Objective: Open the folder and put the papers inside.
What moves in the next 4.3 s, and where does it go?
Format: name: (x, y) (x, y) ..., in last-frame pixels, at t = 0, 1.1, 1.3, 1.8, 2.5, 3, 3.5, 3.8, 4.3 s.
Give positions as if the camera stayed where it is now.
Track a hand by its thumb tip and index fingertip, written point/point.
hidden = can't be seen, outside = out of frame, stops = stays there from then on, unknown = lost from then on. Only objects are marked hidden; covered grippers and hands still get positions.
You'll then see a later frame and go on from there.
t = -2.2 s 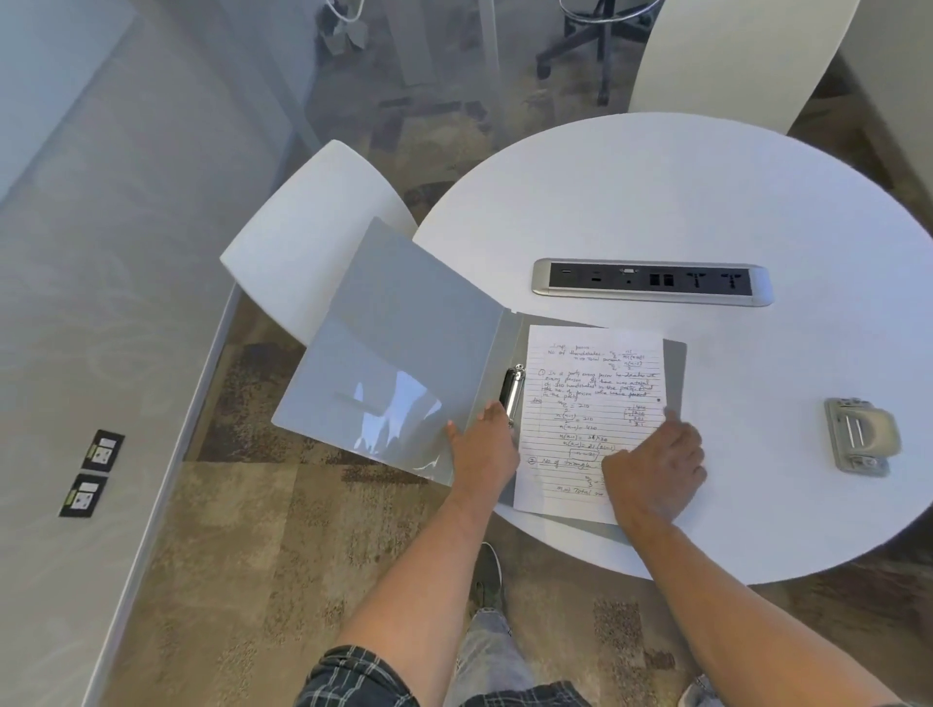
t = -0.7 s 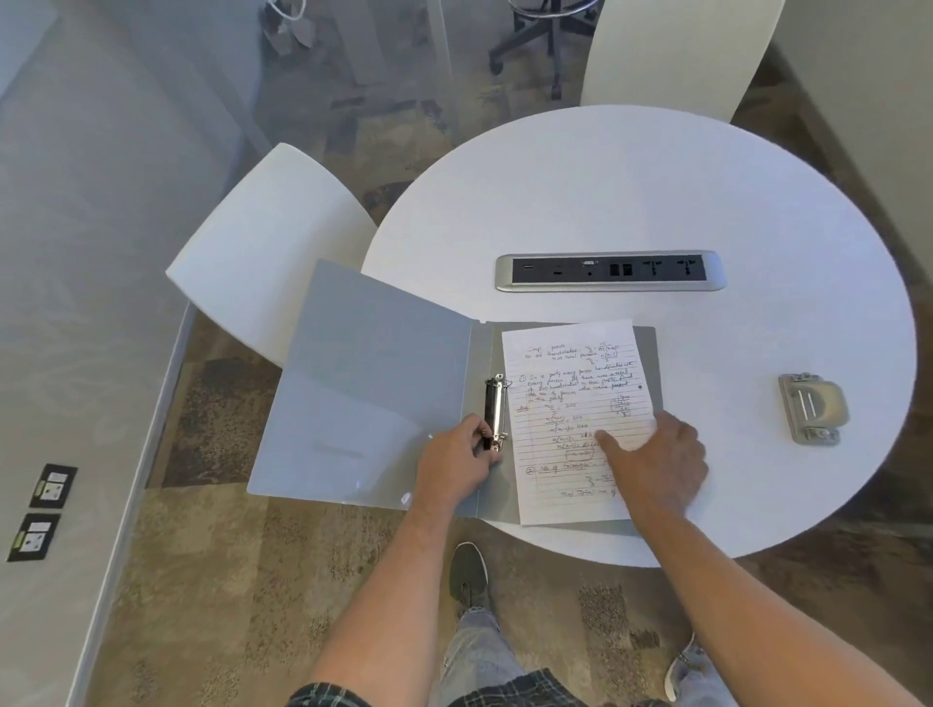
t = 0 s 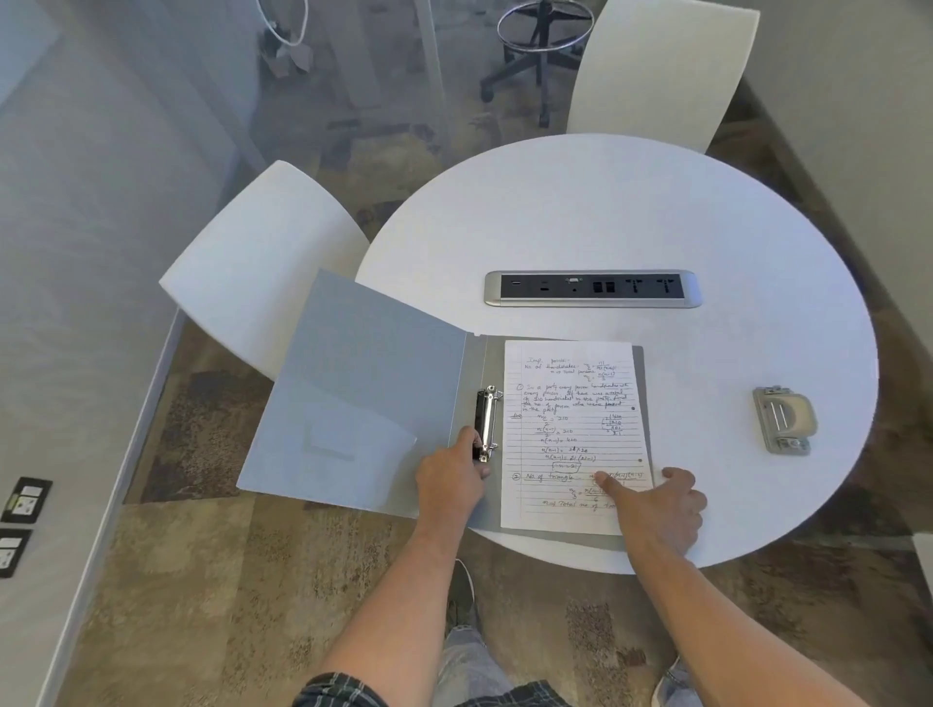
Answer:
handwritten lined papers: (574, 433) (574, 433) (567, 431) (559, 404) (479, 394) (539, 430) (562, 434) (567, 433) (558, 429)
left hand: (483, 458)/(473, 439) (513, 473)/(475, 446) (516, 474)/(476, 440) (515, 386)/(503, 406) (481, 388)/(465, 381) (585, 442)/(568, 431) (490, 393)/(488, 393) (510, 392)/(502, 400) (491, 383)/(487, 392)
right hand: (600, 477)/(669, 479) (587, 447)/(644, 440) (601, 428)/(617, 436) (593, 383)/(581, 362) (510, 374)/(497, 373) (570, 414)/(562, 400) (595, 417)/(596, 413) (598, 413)/(599, 411) (593, 404)/(593, 406)

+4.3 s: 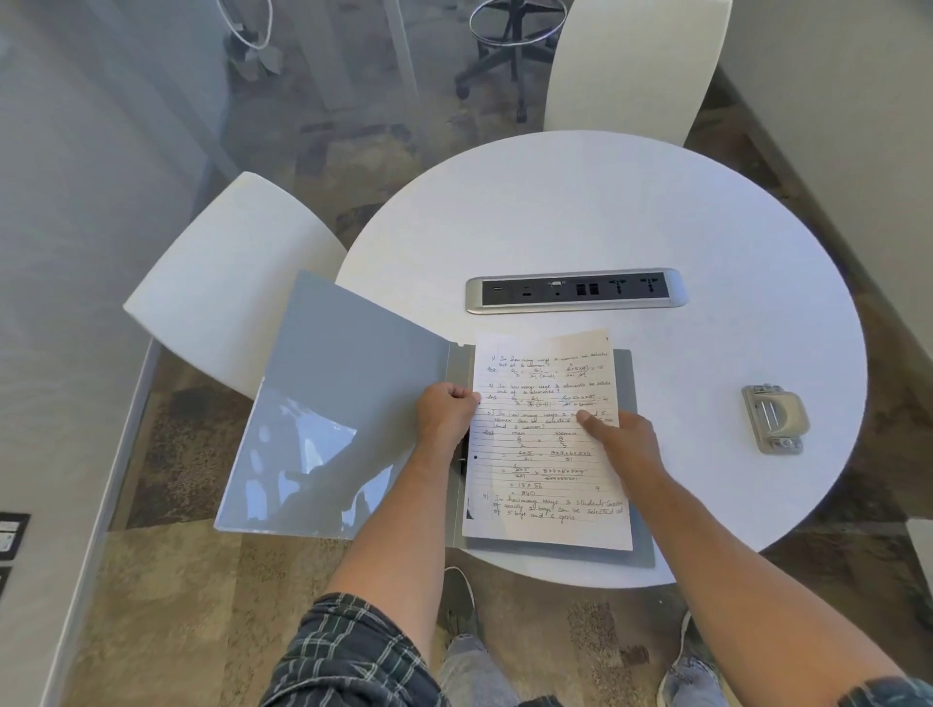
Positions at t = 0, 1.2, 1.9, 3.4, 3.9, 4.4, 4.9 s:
left hand: (476, 396)/(472, 405) (482, 410)/(479, 410) (488, 451)/(461, 412) (474, 479)/(473, 463) (477, 481)/(478, 464) (489, 480)/(475, 456) (460, 475)/(466, 466)
right hand: (581, 414)/(582, 414) (584, 426)/(587, 423) (584, 428)/(588, 424) (586, 442)/(595, 430) (592, 443)/(622, 412) (484, 475)/(482, 429) (484, 467)/(479, 458)

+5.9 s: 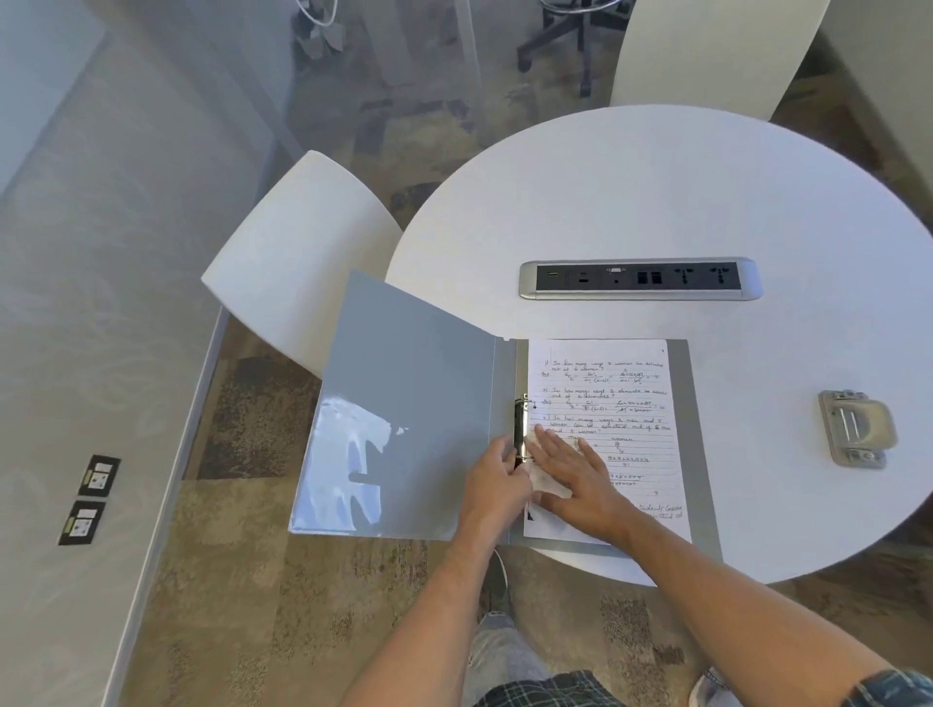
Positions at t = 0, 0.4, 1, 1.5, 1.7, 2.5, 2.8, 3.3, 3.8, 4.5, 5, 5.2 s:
gray ring binder: (497, 429) (499, 432) (499, 435) (500, 435) (500, 437) (503, 439) (503, 439) (508, 445) (513, 436) stops
handwritten lined papers: (604, 437) (601, 441) (592, 443) (577, 440) (598, 444) (576, 445) (550, 428) (526, 441) (515, 435) (439, 431) (450, 432) (452, 432)
left hand: (525, 470)/(509, 435) (549, 486)/(530, 444) (551, 485)/(534, 443) (555, 486)/(530, 446) (557, 487)/(537, 452) (570, 427)/(580, 433) (505, 401)/(510, 409) (353, 422)/(366, 423) (422, 444)/(379, 434) (365, 457)/(377, 470) (421, 452)/(399, 468) (430, 454)/(400, 471)
right hand: (533, 492)/(526, 437) (624, 462)/(683, 446) (619, 429)/(635, 465) (598, 412)/(586, 442) (614, 426)/(611, 420) (588, 436)/(584, 409) (595, 414)/(620, 390) (642, 447)/(632, 447) (592, 412)/(592, 408) (483, 469)/(477, 437) (508, 501)/(488, 455) (511, 505)/(490, 454)

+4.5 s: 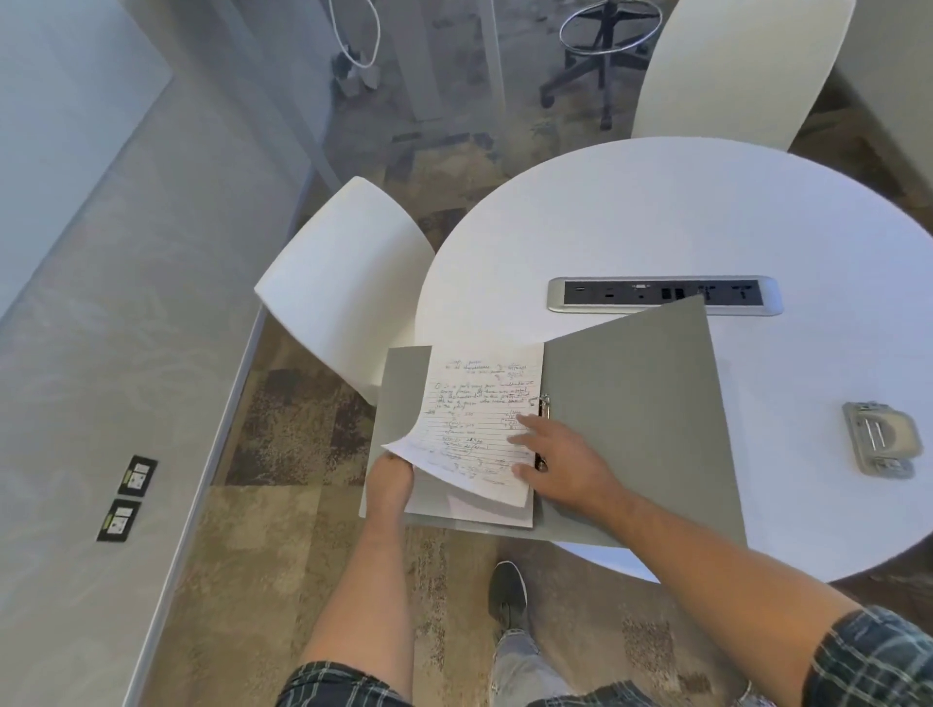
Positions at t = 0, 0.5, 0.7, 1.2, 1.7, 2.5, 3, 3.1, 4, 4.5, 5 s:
gray ring binder: (545, 434) (551, 431) (552, 429) (545, 424) (545, 424) (531, 431) stops
handwritten lined papers: (474, 430) (484, 432) (486, 432) (499, 424) (614, 425) (632, 440) stops
left hand: (403, 453)/(414, 466) (456, 451)/(434, 466) (465, 453)/(434, 468) (473, 424)/(471, 422) (606, 427)/(585, 446) (558, 461)/(542, 453) (543, 446)/(543, 456) (549, 446)/(544, 458) (547, 439)/(543, 435) (549, 409)/(550, 401) (565, 457)/(557, 444)
right hand: (516, 466)/(509, 437) (538, 500)/(519, 456) (541, 503)/(521, 455) (541, 466)/(531, 426) (648, 390)/(617, 394) (633, 445)/(640, 387) (568, 473)/(554, 428) (567, 475)/(554, 429) (579, 482)/(561, 421) (586, 485)/(567, 420) (588, 485)/(578, 411)

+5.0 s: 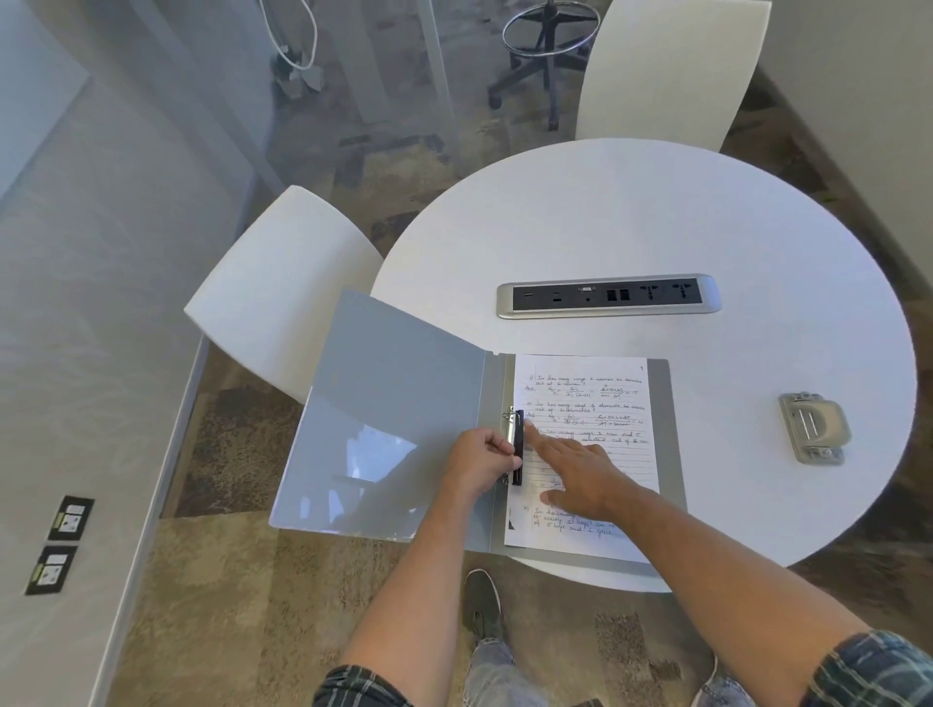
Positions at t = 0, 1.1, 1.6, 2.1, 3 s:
gray ring binder: (483, 440) (501, 457) stops
handwritten lined papers: (583, 453) (599, 446) stops
left hand: (518, 469)/(510, 457) (526, 480)/(527, 480) (532, 481)/(527, 486) (531, 439)/(530, 411) (416, 392)/(341, 359)
right hand: (543, 496)/(529, 421) (534, 486)/(532, 441) (537, 483)/(534, 443) (538, 484)/(537, 443) (548, 502)/(545, 430)

